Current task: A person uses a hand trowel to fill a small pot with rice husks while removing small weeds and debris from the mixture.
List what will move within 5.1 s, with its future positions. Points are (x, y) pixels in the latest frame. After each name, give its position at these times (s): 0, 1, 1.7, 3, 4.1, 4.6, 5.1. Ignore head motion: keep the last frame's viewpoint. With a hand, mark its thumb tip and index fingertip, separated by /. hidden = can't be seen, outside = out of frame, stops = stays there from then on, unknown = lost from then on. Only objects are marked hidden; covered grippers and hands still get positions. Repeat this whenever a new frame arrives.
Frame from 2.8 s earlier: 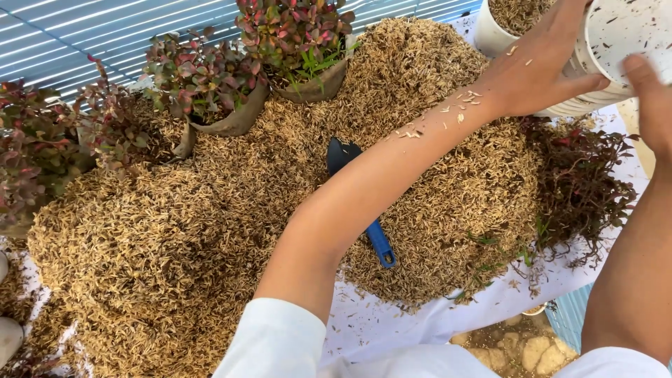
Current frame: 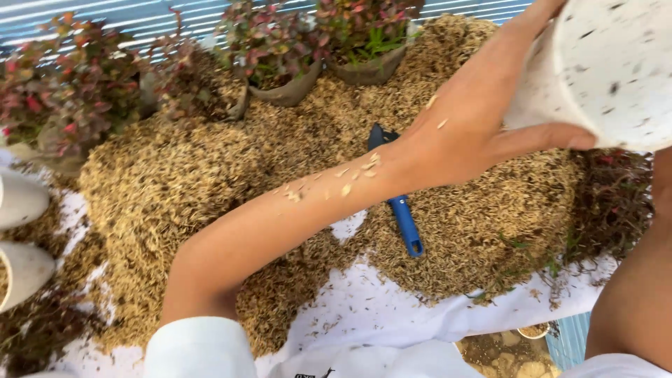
small white plastic pot: (609, 71) (335, 212) (327, 219) (325, 219) (331, 212) stops
hand trowel with blue handle: (395, 191) (395, 191) (388, 189) (394, 168) (414, 189) (378, 210) (370, 196)
left hand: (591, 143)/outside (333, 255)/(291, 181) (347, 268)/(284, 182) (327, 259)/(284, 181) (339, 258)/(284, 188) stops
right hand: (621, 135)/(640, 96) (351, 264)/(349, 180) (388, 217)/(395, 195) (388, 189)/(387, 164) (433, 206)/(424, 183) (400, 231)/(388, 205) (392, 205)/(393, 173)

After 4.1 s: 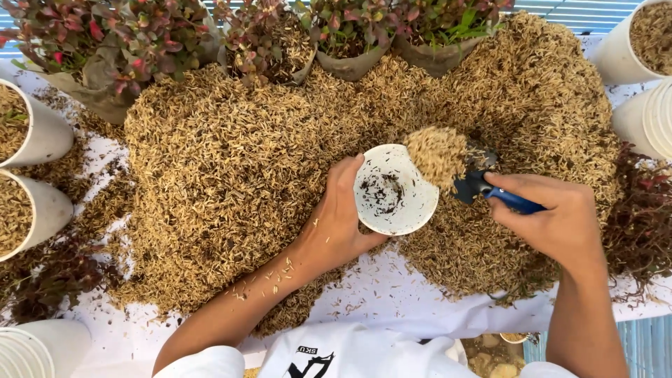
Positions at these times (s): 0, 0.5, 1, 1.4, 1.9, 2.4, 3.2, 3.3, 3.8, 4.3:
hand trowel with blue handle: (475, 184) (435, 197) (436, 182) (434, 182) (434, 197) (513, 193) (455, 173) (450, 179) (441, 174) (448, 162)
right hand: (492, 203)/(489, 180) (456, 221)/(446, 194) (459, 194)/(467, 163) (441, 179)/(447, 171) (444, 210)/(446, 189) (532, 213)/(538, 193) (453, 198)/(456, 168) (452, 212)/(449, 177) (447, 197)/(450, 177) (458, 182)/(459, 165)

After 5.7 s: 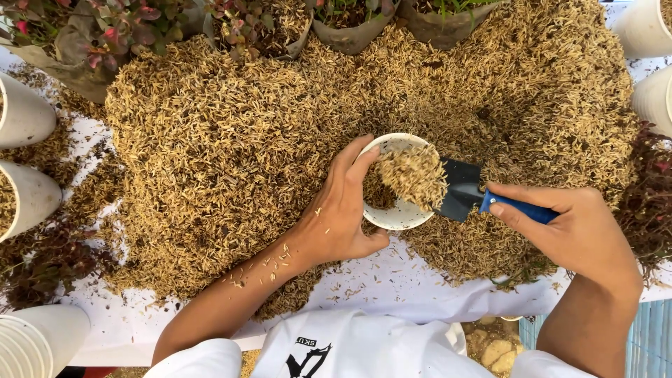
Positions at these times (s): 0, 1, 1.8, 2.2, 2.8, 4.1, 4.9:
small white plastic pot: (398, 182) (404, 189) (407, 197) (402, 195) (402, 188) stops
hand trowel with blue handle: (470, 195) (469, 212) (464, 224) (506, 186) (448, 160) (474, 146) (494, 190)
left hand: (390, 229)/(375, 147) (398, 237)/(373, 147) (400, 248)/(375, 154) (393, 243)/(373, 150) (395, 238)/(373, 147) (400, 234)/(367, 147) (400, 239)/(389, 158)
right hand: (498, 213)/(491, 187) (501, 228)/(488, 205) (503, 236)/(484, 213) (525, 214)/(531, 189) (462, 185)/(463, 159) (483, 170)/(489, 141) (514, 222)/(514, 187)

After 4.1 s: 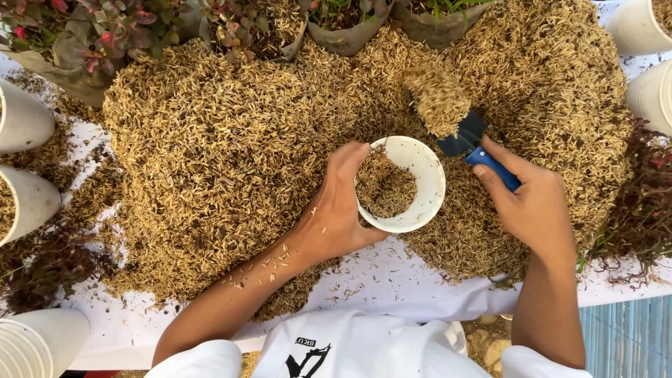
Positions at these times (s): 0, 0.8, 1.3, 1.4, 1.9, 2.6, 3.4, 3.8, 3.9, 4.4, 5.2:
small white plastic pot: (399, 185) (399, 187) (398, 189) (397, 190) (400, 189) (403, 200) (386, 177) (389, 184) stops
hand trowel with blue handle: (469, 146) (489, 189) (471, 217) (471, 217) (468, 220) (465, 209) (439, 189) (444, 186) (450, 185) (441, 194) (444, 198)
left hand: (397, 234)/(363, 147) (395, 238)/(384, 158) (405, 220)/(389, 146) (404, 220)/(386, 144) (400, 206)/(389, 150) (387, 203)/(391, 175) (368, 177)/(356, 138) (357, 171)/(354, 141) (351, 170)/(352, 148) (356, 163)/(345, 131) (382, 223)/(393, 228)
right hand: (479, 169)/(484, 141) (509, 220)/(509, 185) (499, 243)/(488, 211) (498, 242)/(489, 211) (497, 246)/(484, 215) (492, 233)/(481, 205) (440, 204)/(444, 179) (449, 196)/(455, 174) (450, 196)/(460, 174) (442, 209)/(452, 187) (447, 211)/(457, 193)

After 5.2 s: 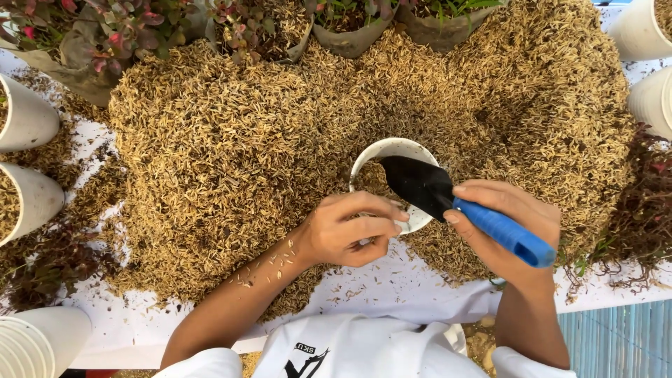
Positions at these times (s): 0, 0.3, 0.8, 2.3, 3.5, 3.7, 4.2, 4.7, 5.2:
hand trowel with blue handle: (447, 200) (534, 188) (482, 183) (447, 176) (473, 152) (474, 175) (462, 205) (457, 212) (459, 221)
left hand: (385, 224)/(397, 229) (391, 220)/(377, 158) (357, 188)/(354, 151) (407, 243)/(371, 145) (406, 237)/(371, 142) (401, 234)/(373, 146) (393, 233)/(377, 151) (403, 251)/(386, 151) (405, 246)/(381, 155)
right hand: (450, 213)/(460, 194) (542, 204)/(565, 185) (479, 199)/(490, 181) (445, 198)/(462, 147) (465, 171)/(491, 120) (473, 199)/(487, 142) (469, 225)/(465, 170) (461, 231)/(457, 177) (468, 240)/(460, 197)

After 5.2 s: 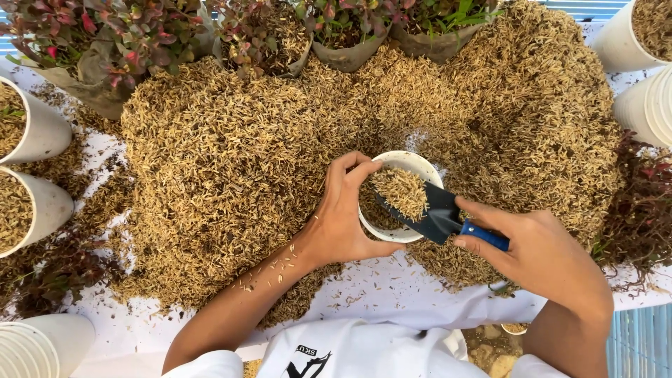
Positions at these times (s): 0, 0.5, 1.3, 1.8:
hand trowel with blue handle: (454, 224) (456, 229) (470, 205) (437, 161)
right hand: (463, 242)/(454, 201) (466, 251)/(454, 219) (482, 226)/(476, 202) (442, 183)/(437, 155)

